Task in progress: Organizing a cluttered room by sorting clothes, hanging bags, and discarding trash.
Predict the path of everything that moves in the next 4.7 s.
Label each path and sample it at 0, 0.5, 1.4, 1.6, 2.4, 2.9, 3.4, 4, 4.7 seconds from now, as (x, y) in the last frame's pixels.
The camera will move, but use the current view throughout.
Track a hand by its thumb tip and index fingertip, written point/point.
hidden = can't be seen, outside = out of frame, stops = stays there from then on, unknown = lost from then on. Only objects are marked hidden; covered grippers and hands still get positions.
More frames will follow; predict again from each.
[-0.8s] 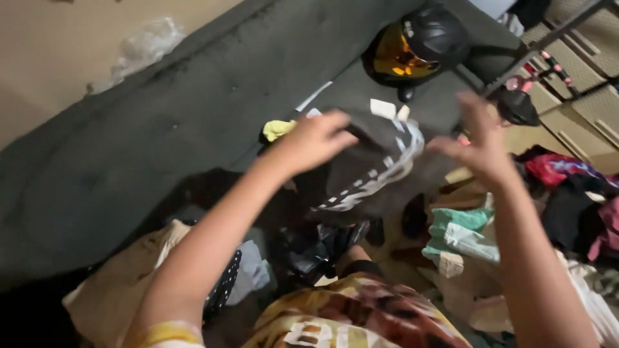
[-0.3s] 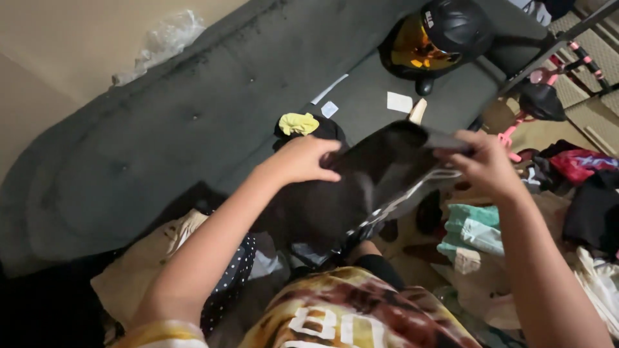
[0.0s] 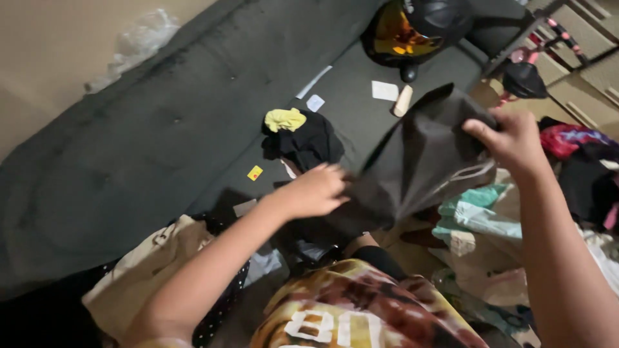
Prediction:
dark drawstring bag with white logo: (418, 159) (375, 197) (397, 49) (377, 51) (378, 64) stops
black garment: (306, 143) (306, 143) (306, 143) (306, 143) (267, 192) (291, 157) (392, 158) (415, 164) (352, 96)
left hand: (346, 204)/(345, 194) (357, 159)/(371, 148) (331, 173)/(321, 164) (301, 153)/(279, 143) (273, 213)/(282, 210) (277, 223)/(269, 211) (381, 154)/(366, 148) (424, 103)/(425, 101) (279, 69)/(260, 67)
right hand: (467, 126)/(470, 126) (408, 169)/(387, 167) (412, 65)/(410, 62) (391, 77)/(396, 76) (308, 163)/(303, 157) (345, 110)/(343, 106) (414, 112)/(397, 107) (445, 94)/(441, 84) (452, 71)/(460, 41)

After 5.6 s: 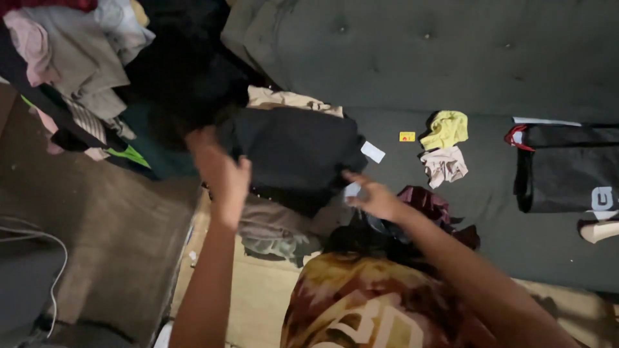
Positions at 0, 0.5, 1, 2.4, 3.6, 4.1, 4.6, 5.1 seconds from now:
black garment: (290, 155) (293, 136) stops
small yellow garment: (446, 130) (446, 130) (446, 130) (448, 105) (509, 231) (332, 174) (315, 184) (301, 186)
small pale pink garment: (445, 165) (445, 165) (445, 165) (445, 165) (466, 168) (335, 155) (326, 162) (312, 164)
black and maroon folding umbrella: (416, 217) (413, 224) (408, 222) (407, 171) (406, 196) stops
left hand: (251, 156)/(222, 136) (365, 195)/(374, 180) (381, 224)/(383, 215) (378, 170)/(375, 154) (446, 172)/(438, 170) (322, 160)/(310, 140) (309, 162)/(319, 141) (418, 296)/(431, 299)
right hand: (350, 200)/(349, 170) (395, 222)/(404, 207) (414, 241)/(413, 244) (435, 122)/(439, 114) (520, 232)/(521, 213) (379, 164)/(370, 151) (435, 214)/(429, 203) outside

